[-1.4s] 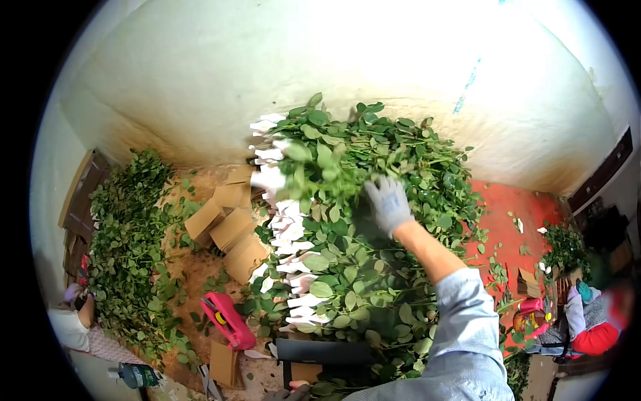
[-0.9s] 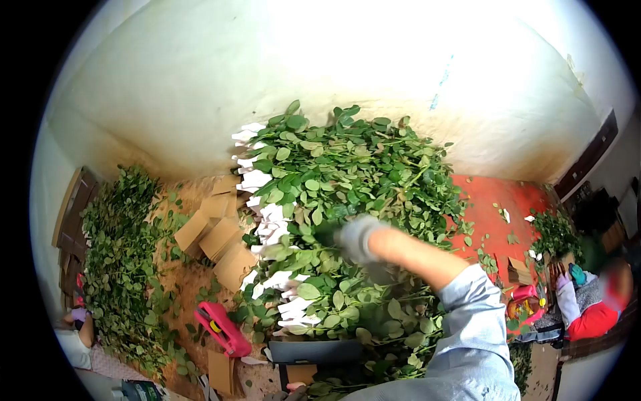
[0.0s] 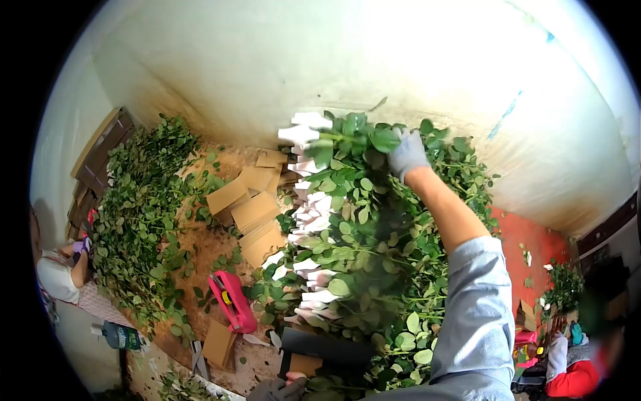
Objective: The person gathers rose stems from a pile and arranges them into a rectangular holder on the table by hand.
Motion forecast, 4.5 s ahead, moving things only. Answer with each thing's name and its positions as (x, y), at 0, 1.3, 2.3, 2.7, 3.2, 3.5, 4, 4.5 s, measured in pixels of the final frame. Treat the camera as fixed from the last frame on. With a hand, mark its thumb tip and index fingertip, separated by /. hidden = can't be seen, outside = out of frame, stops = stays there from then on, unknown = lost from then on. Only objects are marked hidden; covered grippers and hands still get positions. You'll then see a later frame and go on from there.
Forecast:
leafy rose stem with peach bud: hidden hidden (365, 133) (359, 126) (359, 127) (425, 100) (419, 289) (369, 357)
leafy rose stem with white-sleeved bud: (353, 140) (352, 158) stops
white mesh bud sleeve: hidden hidden hidden hidden (322, 107) (390, 39) (365, 273) (290, 344)
left hand: (287, 394)/(299, 381) (288, 400)/(299, 387) (286, 396)/(294, 384) outside/(291, 389) (288, 397)/(296, 385) outside/(302, 394) stops
right hand: (392, 150)/(389, 141) (371, 224)/(368, 215) (388, 201)/(384, 194) (391, 125)/(389, 119) (391, 157)/(395, 147) (443, 138)/(449, 127) (450, 265)/(450, 254) (438, 319)/(434, 316)

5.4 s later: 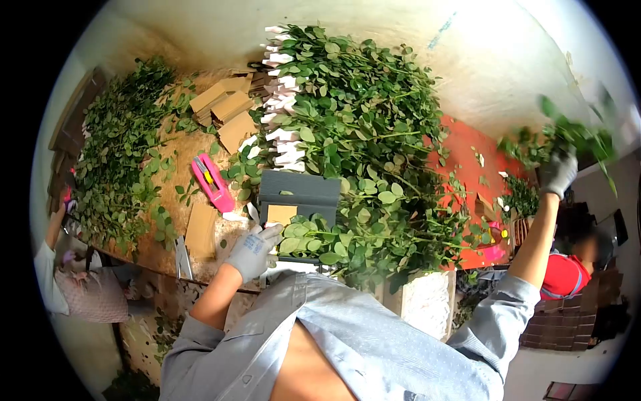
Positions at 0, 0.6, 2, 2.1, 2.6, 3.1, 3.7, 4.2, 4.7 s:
leafy rose stem with peach bud: (563, 137) (316, 219) (298, 204) (298, 205) (298, 205) (300, 205) (310, 212) stops
leafy rose stem with white-sleeved bud: hidden hidden hidden hidden hidden (325, 135) (325, 120) (324, 147) (322, 139)
white mesh bud sleeve: (274, 188) (276, 212) (253, 211) (233, 210) (234, 217) stops
left hand: (273, 260)/(279, 239) (269, 257)/(279, 238) (235, 214)/(238, 212) (221, 217)/(222, 211) (276, 248)/(281, 232) (278, 248)/(282, 228) (273, 243)/(285, 225) stops
right hand: (556, 146)/(556, 139) (354, 223)/(349, 212) (293, 215)/(287, 208) (292, 215)/(286, 208) (291, 218)/(288, 212) (291, 221)/(286, 210) (330, 126)/(341, 115) (335, 156)/(341, 145) (336, 115)/(335, 108)

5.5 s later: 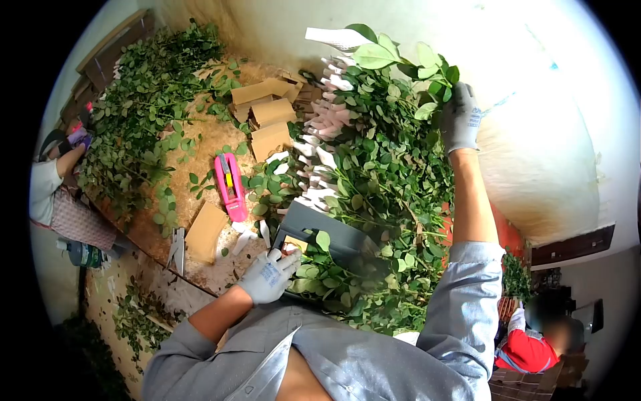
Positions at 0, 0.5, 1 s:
leafy rose stem with white-sleeved bud: (409, 62) (549, 198) (541, 270)
right hand: (451, 97)/(447, 84) (536, 194)/(534, 191) (529, 270)/(533, 273)

